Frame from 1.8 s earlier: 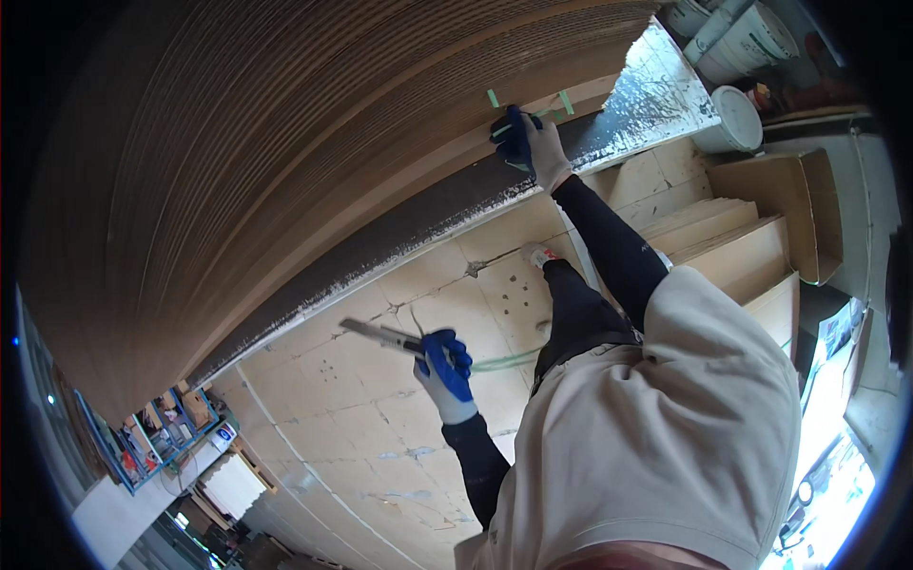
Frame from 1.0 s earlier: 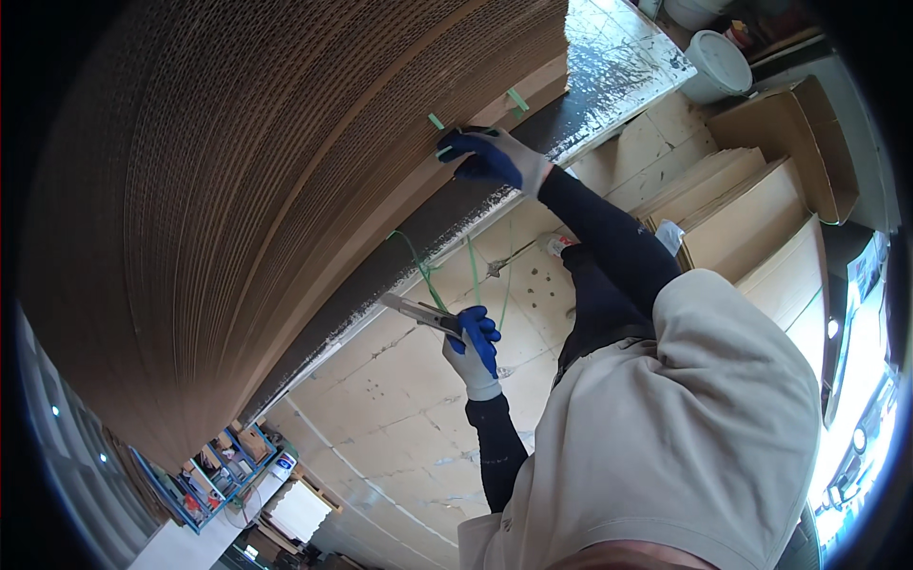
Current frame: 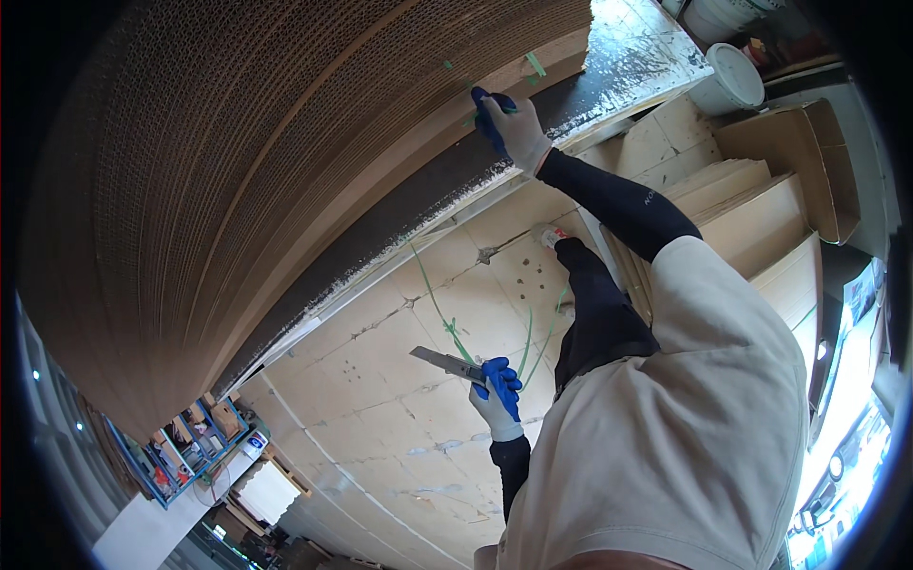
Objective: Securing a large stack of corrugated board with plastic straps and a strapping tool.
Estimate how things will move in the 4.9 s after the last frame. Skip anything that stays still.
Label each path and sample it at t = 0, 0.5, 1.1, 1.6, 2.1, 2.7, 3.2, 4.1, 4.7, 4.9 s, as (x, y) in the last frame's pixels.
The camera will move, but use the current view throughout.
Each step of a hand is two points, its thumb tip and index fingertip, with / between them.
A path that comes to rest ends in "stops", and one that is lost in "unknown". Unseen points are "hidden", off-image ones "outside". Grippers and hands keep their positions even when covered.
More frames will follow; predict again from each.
utility knife: (454, 366) (401, 155) (440, 81) (462, 192) (552, 395) (523, 499) (540, 493) (508, 457) (507, 440) (492, 456)
bunch of green plastic straps: (459, 342) (396, 196) (422, 153) (467, 154) (568, 350) (542, 470) (534, 454) (515, 418) (517, 404) (510, 404)
long green plastic strap: (459, 76) (473, 89) (484, 101) (493, 112) (558, 278) (513, 328) hidden hidden hidden hidden
left hand: (488, 361)/(502, 363) (454, 156)/(458, 148) (476, 106)/(477, 102) (517, 185)/(513, 184) (590, 391)/(585, 383) (538, 493)/(547, 495) (540, 460)/(548, 467) (533, 450)/(543, 460) (533, 438)/(543, 444) (515, 446)/(528, 452)
right hand: (482, 100)/(474, 111) (485, 111)/(491, 121) (486, 121)/(491, 134) (530, 200)/(536, 213) (598, 389)/(602, 393) (587, 444)/(583, 423) (534, 56)/(533, 68) (540, 59)/(534, 71) (524, 142)/(529, 121) (512, 141)/(515, 129)

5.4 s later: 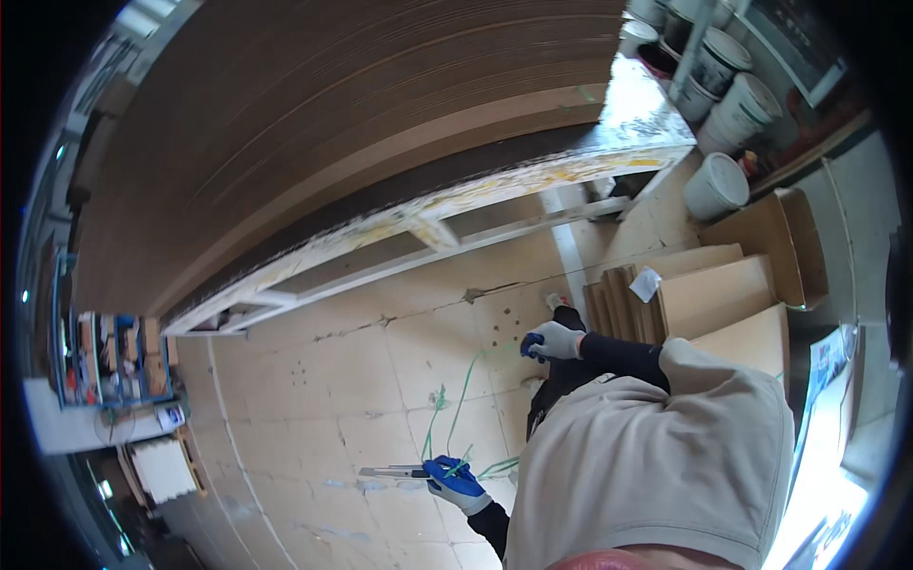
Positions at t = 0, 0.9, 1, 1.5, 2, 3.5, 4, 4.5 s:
utility knife: (398, 472) (293, 548) (296, 550) (265, 513) (186, 468) (141, 293) (186, 194) hidden
bunch of green plastic straps: (447, 435) (378, 509) (383, 511) (362, 481) (284, 464) (179, 265) (207, 273) (185, 294)
short green strap scrap: (518, 339) (294, 425) (292, 435) hidden hidden hidden hidden hidden
left hand: (424, 461)/(445, 466) (301, 540)/(306, 533) (307, 542)/(312, 535) (276, 514)/(284, 509) (190, 462)/(194, 455) (143, 298)/(148, 301) (183, 195)/(189, 203) (206, 188)/(209, 191)
right hand: (529, 341)/(528, 344) (306, 410)/(305, 413) (300, 417)/(300, 420) (279, 495)/(279, 499) (215, 461)/(219, 464) (134, 270)/(137, 272) (157, 253)/(159, 253) (145, 275)/(147, 273)

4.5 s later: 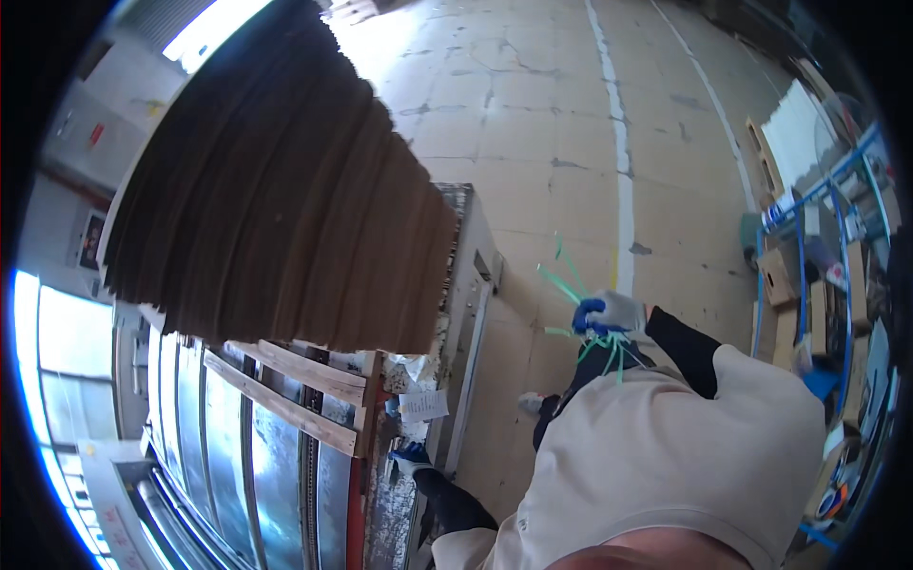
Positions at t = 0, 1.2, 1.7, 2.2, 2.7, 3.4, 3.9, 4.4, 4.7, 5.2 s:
bunch of green plastic straps: (588, 313) (725, 470) outside outside outside (695, 559) (695, 559) hidden hidden hidden
left hand: (394, 449)/(404, 446) (665, 310)/(660, 330) (705, 362)/(689, 371) (646, 400)/(630, 400) (665, 487)/(653, 485) outside outside outside unknown
right hand: (586, 318)/(579, 323) (770, 495)/(777, 493) outside outside unknown

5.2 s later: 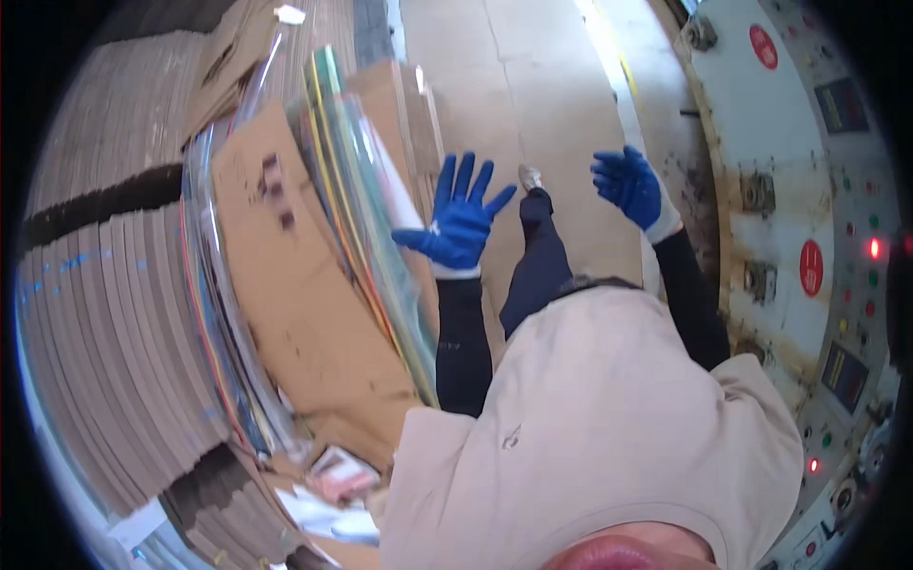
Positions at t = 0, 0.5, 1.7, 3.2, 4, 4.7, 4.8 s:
left hand: (390, 236)/(453, 161) outside unknown
right hand: (630, 155)/(599, 160) (665, 141)/(656, 150) outside outside unknown

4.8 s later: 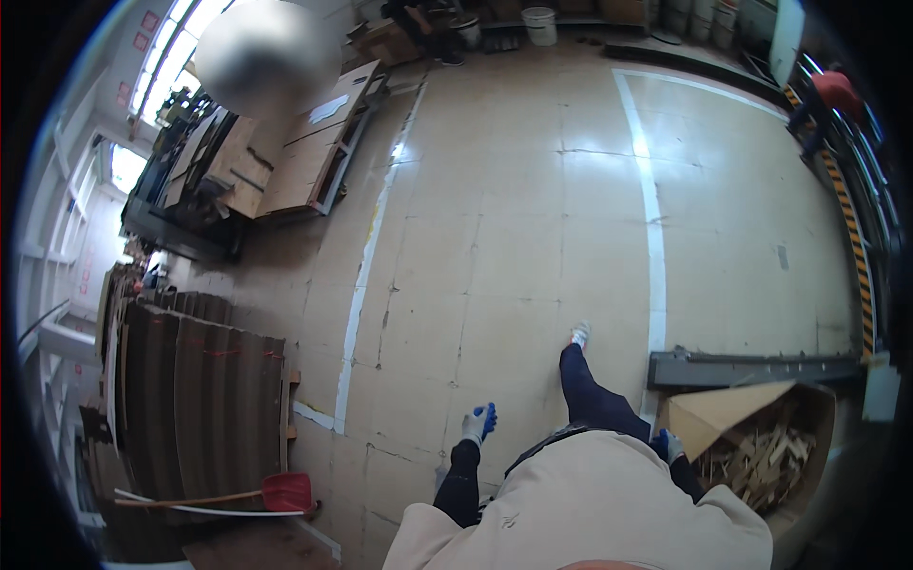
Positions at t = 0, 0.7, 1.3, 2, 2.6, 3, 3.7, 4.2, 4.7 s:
left hand: (488, 402)/(491, 409) (505, 302)/(507, 313) (554, 167)/(549, 177) (564, 150)/(562, 157) (578, 99)/(576, 106) (569, 60)/(569, 66) (609, 67)/(606, 71) (631, 72)/(625, 74) (690, 71)/(686, 74)
right hand: (658, 425)/(650, 435) (610, 208)/(605, 217) (714, 271)/(707, 277) (698, 172)/(694, 173) (682, 103)/(678, 111) (685, 109)/(679, 117) (691, 132)/(685, 133) (693, 145)/(688, 143) (739, 132)/(734, 131)

